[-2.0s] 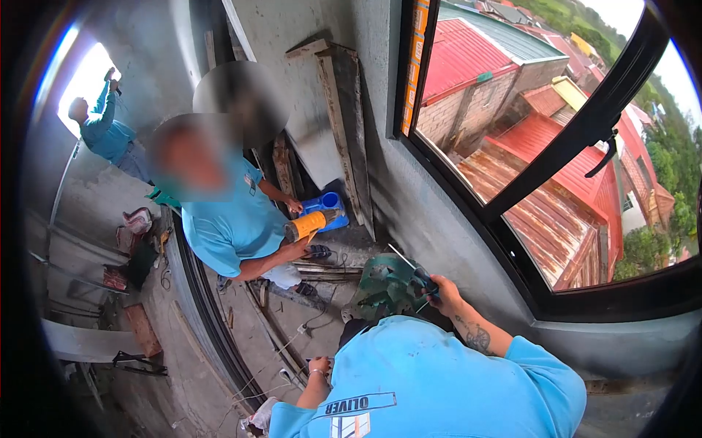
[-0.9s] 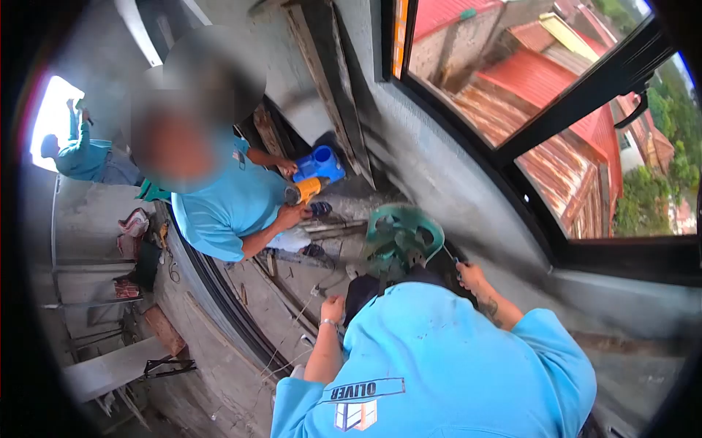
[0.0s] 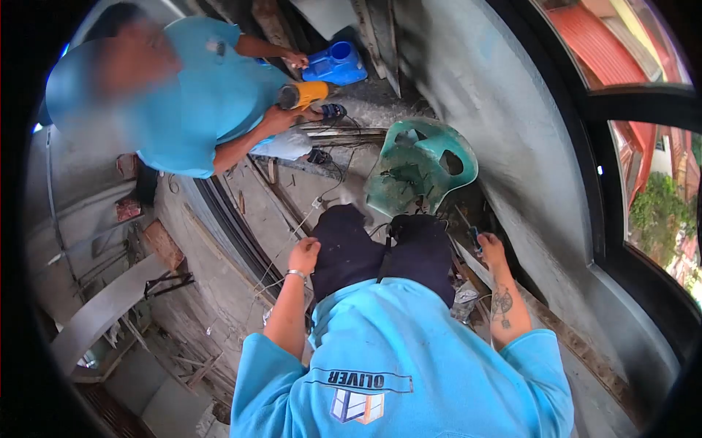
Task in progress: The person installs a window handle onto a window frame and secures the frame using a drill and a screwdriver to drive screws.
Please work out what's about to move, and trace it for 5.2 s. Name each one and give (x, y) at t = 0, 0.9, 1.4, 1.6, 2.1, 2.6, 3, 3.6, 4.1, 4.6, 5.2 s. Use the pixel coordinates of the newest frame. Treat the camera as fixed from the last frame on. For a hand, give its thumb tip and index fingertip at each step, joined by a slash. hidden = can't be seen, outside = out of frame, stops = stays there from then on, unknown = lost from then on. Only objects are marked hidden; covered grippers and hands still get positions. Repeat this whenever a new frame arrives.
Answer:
blue-handled screwdriver: (473, 231) (420, 235) (326, 217) (315, 233) (305, 231) (343, 223) (355, 255) (350, 358) (424, 361) (360, 367) (316, 367)
green corded electric drill: (404, 177) (404, 177) (404, 177) (404, 177) (408, 178) (381, 242) (360, 265) (358, 361) (416, 366) (352, 334) (304, 361)
left hand: (318, 243)/(316, 241) (281, 228)/(280, 225) (320, 216)/(323, 218) (316, 223)/(320, 228) (309, 237)/(304, 242) (353, 228)/(356, 223) (362, 262)/(364, 261) (362, 362)/(355, 365) (427, 370)/(438, 372) (368, 347)/(357, 343) (318, 374)/(316, 368)
right hand: (480, 238)/(481, 235) (422, 243)/(423, 238) (325, 232)/(331, 227) (344, 229)/(350, 221) (408, 195)/(420, 188) (366, 260)/(375, 258) (341, 283)/(352, 281) (331, 263)/(334, 265) (280, 313)/(281, 314) (299, 350)/(302, 352) (276, 329)/(275, 330)

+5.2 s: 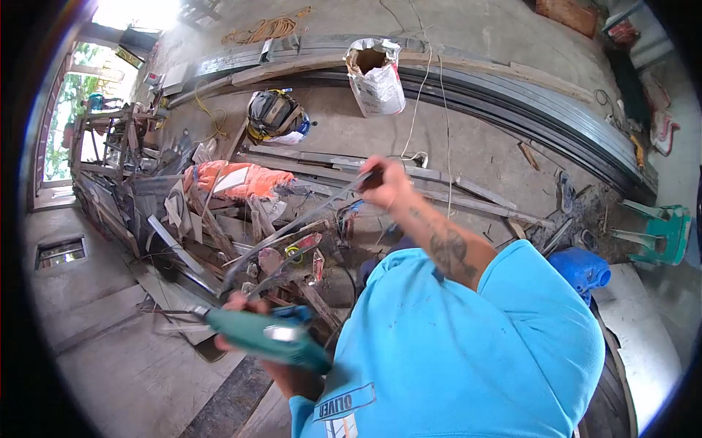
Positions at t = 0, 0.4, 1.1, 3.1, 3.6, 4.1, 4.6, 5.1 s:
blue-handled screwdriver: (236, 314) (146, 396) (125, 337) hidden hidden (110, 170) (104, 167) (107, 145)
green corded electric drill: (263, 335) (150, 365) (149, 306) hidden hidden (117, 153) (112, 152) (112, 136)
left hand: (221, 335)/(233, 306) (134, 373)/(127, 364) (131, 332)/(131, 323) unknown
right hand: (369, 163)/(370, 165) (516, 99)/(515, 101) outside unknown

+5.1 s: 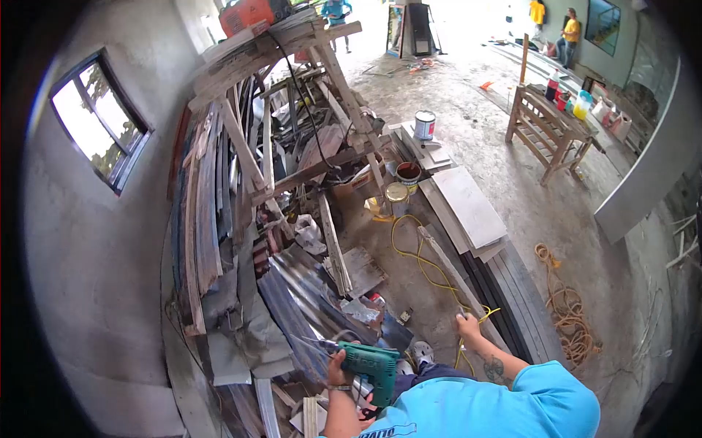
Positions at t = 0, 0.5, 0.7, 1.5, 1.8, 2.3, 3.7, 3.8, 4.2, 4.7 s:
blue-handled screwdriver: (329, 353) (344, 361) (348, 345) (411, 318) (421, 288) (444, 241) (487, 202) (487, 202) hidden hidden
green corded electric drill: (370, 364) (378, 351) (386, 341) (520, 296) (533, 276) (506, 228) (490, 218) (490, 218) hidden hidden
left hand: (340, 351)/(353, 344) (349, 334)/(362, 331) (358, 326)/(372, 325) (412, 292)/(410, 299) (420, 280)/(421, 282) (449, 248)/(442, 243) (472, 187)/(464, 188) (485, 179)/(478, 180) (561, 154)/(558, 157) (543, 124)/(544, 127)
right hand: (455, 314)/(455, 319) (424, 343)/(429, 338) (411, 350)/(402, 353) (514, 310)/(516, 313) (531, 284)/(530, 289) (504, 230)/(502, 238) (584, 277)/(584, 284) (584, 259)/(584, 263) (597, 187)/(595, 188) (568, 128)/(566, 131)

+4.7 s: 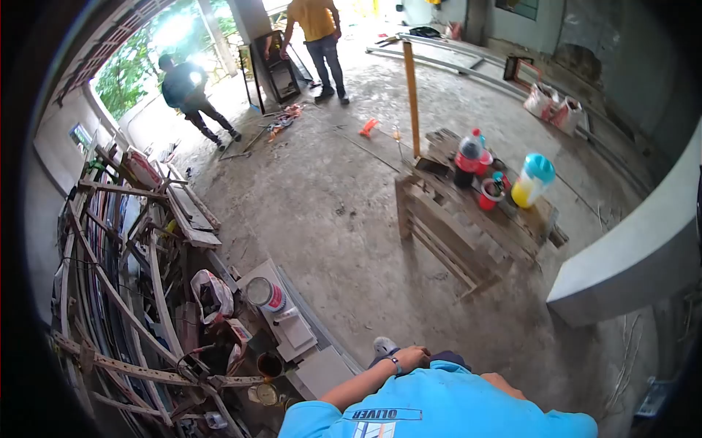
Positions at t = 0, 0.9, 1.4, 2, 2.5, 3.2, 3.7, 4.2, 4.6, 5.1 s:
left hand: (425, 366)/(428, 365) (329, 187)/(333, 189) (319, 116)/(322, 120) (321, 71)/(323, 73) (337, 51)/(337, 53) (361, 35)/(361, 37) (356, 37)/(355, 39) (358, 31)/(357, 32) (376, 20)/(377, 21) (381, 20)/(381, 21)
right hand: (476, 387)/(473, 384) (374, 190)/(374, 191) (344, 131)/(349, 135) (349, 69)/(352, 71) (354, 52)/(356, 54) (379, 33)/(380, 33) (382, 23)/(383, 23) (400, 35)/(401, 36) (404, 31)/(403, 33) (402, 26)/(402, 28)

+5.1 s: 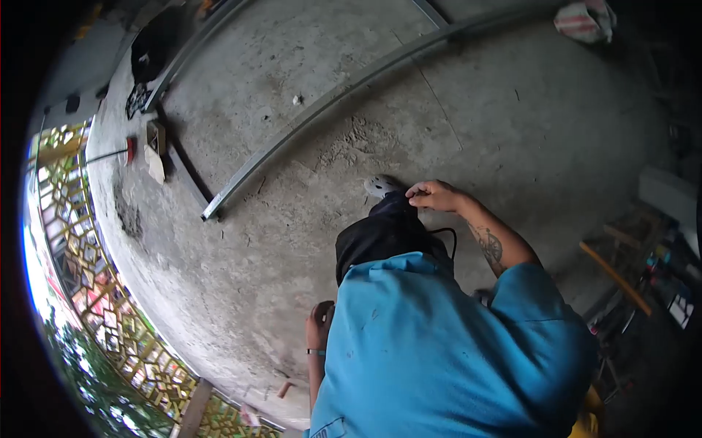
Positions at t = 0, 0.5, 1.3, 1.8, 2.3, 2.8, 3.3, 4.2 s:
black window handle: hidden hidden hidden hidden hidden hidden (136, 299) (104, 240)
left hand: (332, 307)/(331, 303) (341, 309)/(343, 306) (256, 329)/(260, 326) (208, 326)/(211, 323) (197, 328)/(201, 324) (176, 345)/(180, 345) (132, 297)/(136, 296) (102, 236)/(105, 237)
right hand: (411, 202)/(407, 196) (277, 265)/(274, 258) (217, 309)/(221, 301) (171, 298)/(174, 291) (148, 271)/(153, 263) (150, 278)/(157, 274) (138, 256)/(140, 251) (101, 207)/(104, 204)

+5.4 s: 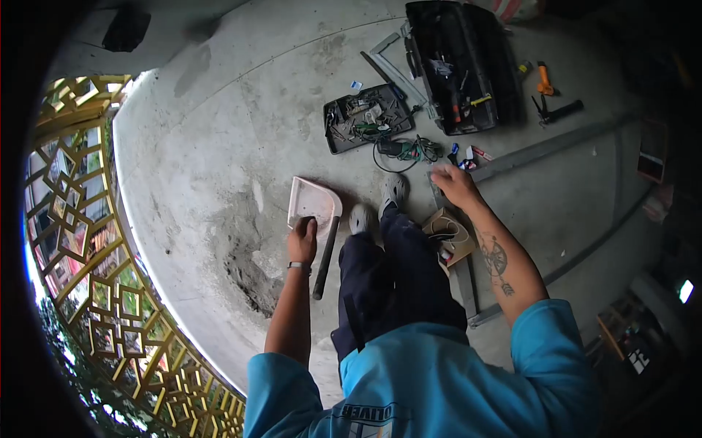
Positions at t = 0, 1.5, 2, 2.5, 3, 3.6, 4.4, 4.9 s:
black window handle: (304, 224) (348, 154) (357, 149) (354, 148) stops
left hand: (317, 222)/(317, 221) (347, 146)/(349, 151) (362, 143)/(364, 147) (359, 142)/(360, 145) stops
right hand: (434, 175)/(434, 169) (375, 137)/(375, 135) (381, 112)/(386, 107) (365, 125)/(370, 122) (394, 113)/(395, 112) (393, 113)/(391, 111) (383, 110)/(383, 109) (380, 131)/(381, 130)

